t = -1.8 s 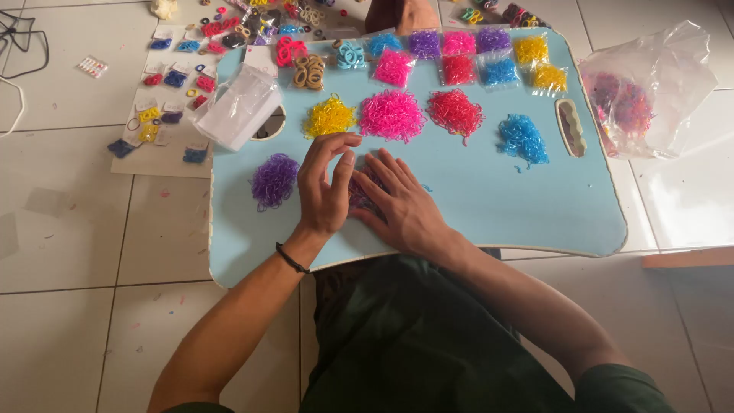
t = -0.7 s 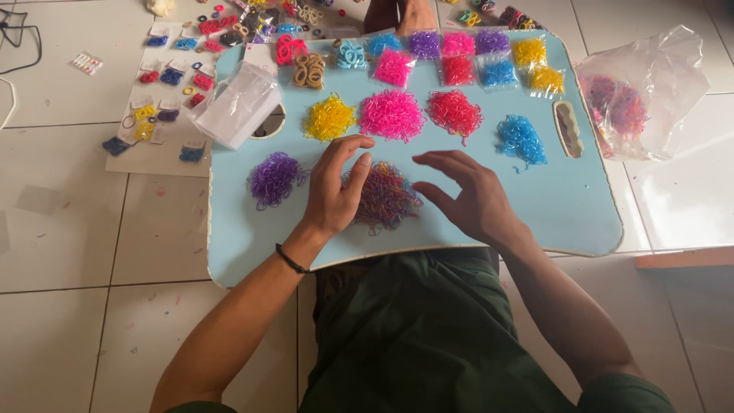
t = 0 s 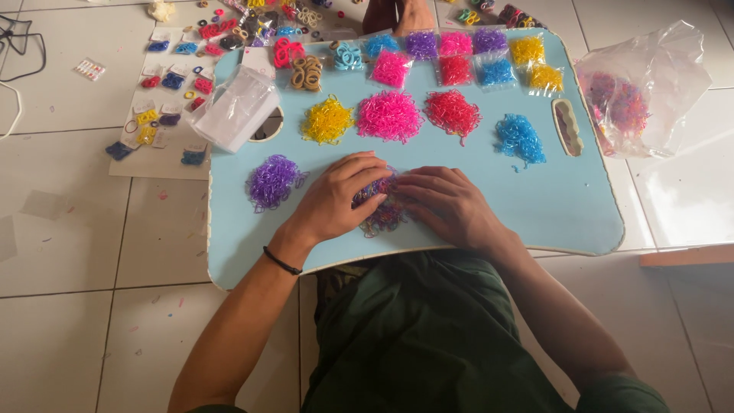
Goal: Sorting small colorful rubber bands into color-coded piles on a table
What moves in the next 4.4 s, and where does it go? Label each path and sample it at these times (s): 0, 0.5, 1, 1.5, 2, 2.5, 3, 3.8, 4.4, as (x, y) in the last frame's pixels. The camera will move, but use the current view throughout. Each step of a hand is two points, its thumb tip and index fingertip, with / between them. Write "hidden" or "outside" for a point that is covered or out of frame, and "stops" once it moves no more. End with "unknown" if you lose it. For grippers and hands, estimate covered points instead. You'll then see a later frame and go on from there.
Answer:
pile of mixed-color rubber bands: (380, 202) (377, 199) (375, 202) (364, 199) (361, 198) (363, 196) (359, 192) stops
left hand: (382, 196)/(392, 175) (389, 209)/(399, 190) (395, 214)/(406, 193) (392, 210)/(400, 200) stops
right hand: (402, 206)/(395, 189) (419, 197)/(416, 192) (416, 201)/(412, 187) (417, 200)/(411, 194) (413, 200)/(408, 189) (418, 197)/(415, 191) (415, 197)/(410, 186) (422, 205)/(419, 184) (444, 203)/(437, 192)

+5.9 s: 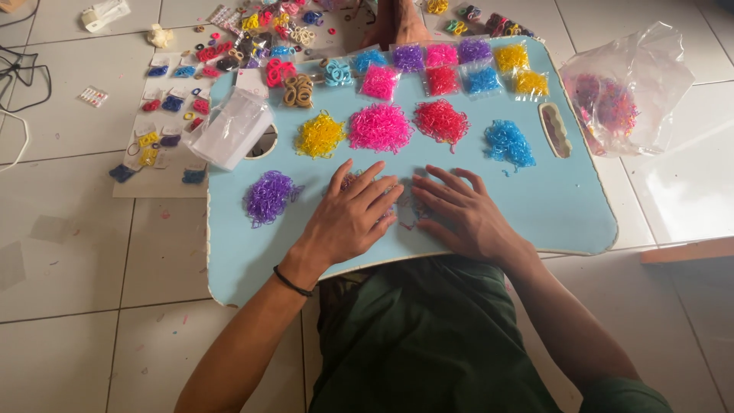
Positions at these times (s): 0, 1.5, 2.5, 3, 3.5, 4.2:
left hand: (393, 215)/(400, 188) (405, 225)/(412, 197) (408, 227)/(411, 201) (400, 204)/(404, 174) (422, 171)/(426, 160) (400, 183)/(424, 181)
right hand: (414, 226)/(410, 191) (429, 212)/(423, 187) (442, 190)/(437, 175) (432, 174)/(437, 171) (437, 169)/(441, 165) (450, 188)/(442, 183)

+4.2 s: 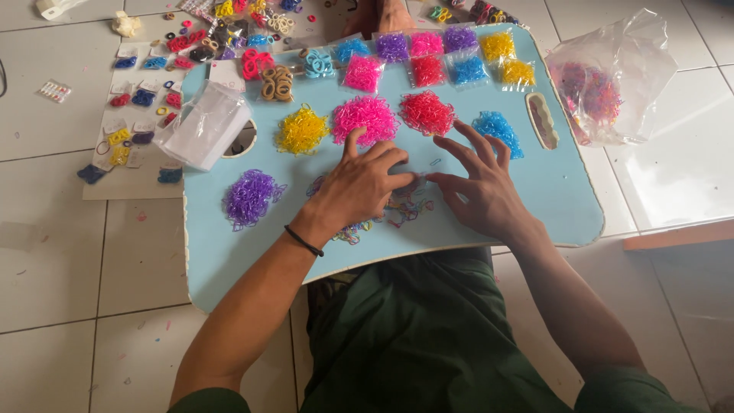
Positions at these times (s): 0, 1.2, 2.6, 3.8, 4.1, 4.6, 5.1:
left hand: (388, 180)/(412, 178) (391, 176)/(397, 168) (384, 179)/(386, 176) (385, 174)/(387, 165) (391, 169)/(396, 158) stops
right hand: (439, 184)/(431, 179) (419, 197)/(410, 194) (446, 179)/(430, 174) (402, 175)/(397, 169) (404, 173)/(403, 166) (439, 162)/(442, 157) (440, 173)/(421, 171)

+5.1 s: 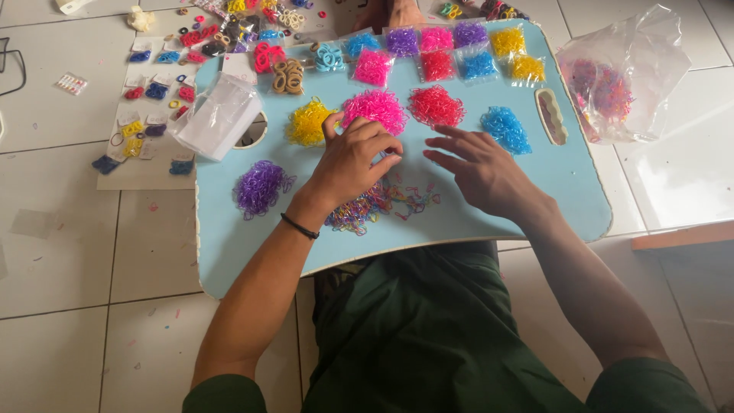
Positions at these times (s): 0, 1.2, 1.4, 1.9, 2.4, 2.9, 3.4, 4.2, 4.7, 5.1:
left hand: (398, 158)/(399, 150) (387, 174)/(411, 182) (391, 185)/(411, 194) (392, 177)/(412, 172) (406, 176)/(421, 174) (414, 192)/(420, 186) (412, 181)/(415, 176) (406, 181)/(409, 172) (407, 189)/(412, 175) (404, 189)/(411, 172)
right hand: (448, 164)/(429, 162) (466, 205)/(431, 200) (463, 198)/(428, 194) (443, 179)/(436, 175) (444, 167)/(448, 164) (450, 180)/(444, 177) (439, 198)/(426, 194) (431, 202)/(419, 195) (431, 204)/(419, 197) (430, 210)/(417, 205)

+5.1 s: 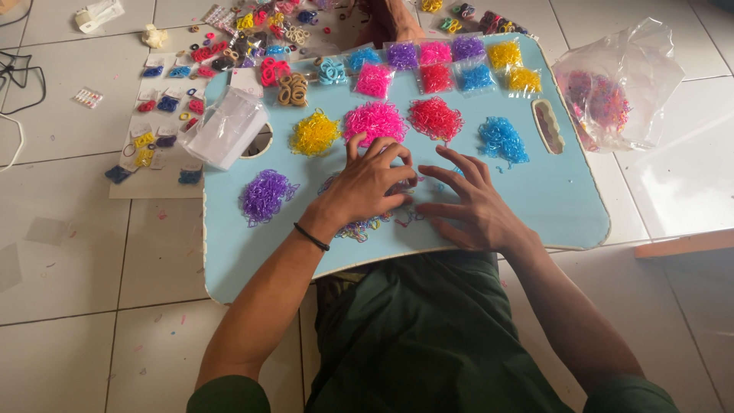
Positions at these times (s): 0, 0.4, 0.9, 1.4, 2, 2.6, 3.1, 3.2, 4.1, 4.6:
left hand: (404, 196)/(411, 180) (408, 201)/(414, 186) (407, 195)/(412, 185) (408, 192)/(413, 180) (405, 200)/(407, 190) (422, 186)/(417, 182) (425, 180)/(419, 180) (419, 171)/(414, 173) (399, 182)/(400, 173) (391, 189)/(401, 162)
right hand: (429, 216)/(416, 211) (430, 219)/(422, 212) (430, 217)/(421, 212) (430, 207)/(424, 201) (433, 202)/(424, 195) (426, 201)/(430, 194) (422, 190)/(427, 179) (430, 186)/(432, 180) (430, 207)/(408, 208) (421, 211)/(399, 211)

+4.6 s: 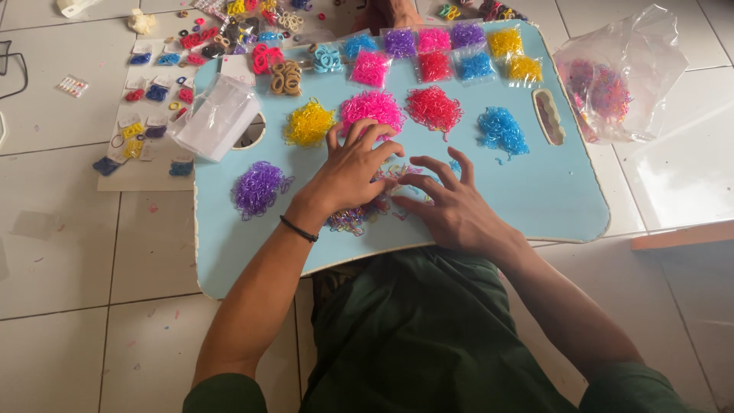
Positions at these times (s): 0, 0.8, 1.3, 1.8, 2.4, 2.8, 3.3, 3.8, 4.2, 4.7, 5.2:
left hand: (388, 182)/(399, 153) (398, 181)/(408, 147) (395, 207)/(408, 164) (407, 200)/(411, 153) (403, 176)/(415, 156) (396, 165)/(407, 150) (397, 170)/(404, 160) (402, 169)/(409, 156) (404, 173)/(415, 166) (400, 163)/(407, 153) (400, 162)/(408, 152)
right hand: (419, 204)/(396, 204) (445, 195)/(416, 191) (439, 208)/(411, 211) (445, 195)/(418, 192) (452, 184)/(429, 178) (456, 185)/(439, 181) (412, 170)/(414, 170) (434, 159)/(435, 153) (450, 177)/(437, 176) (478, 170)/(472, 164) (468, 163)/(458, 153)

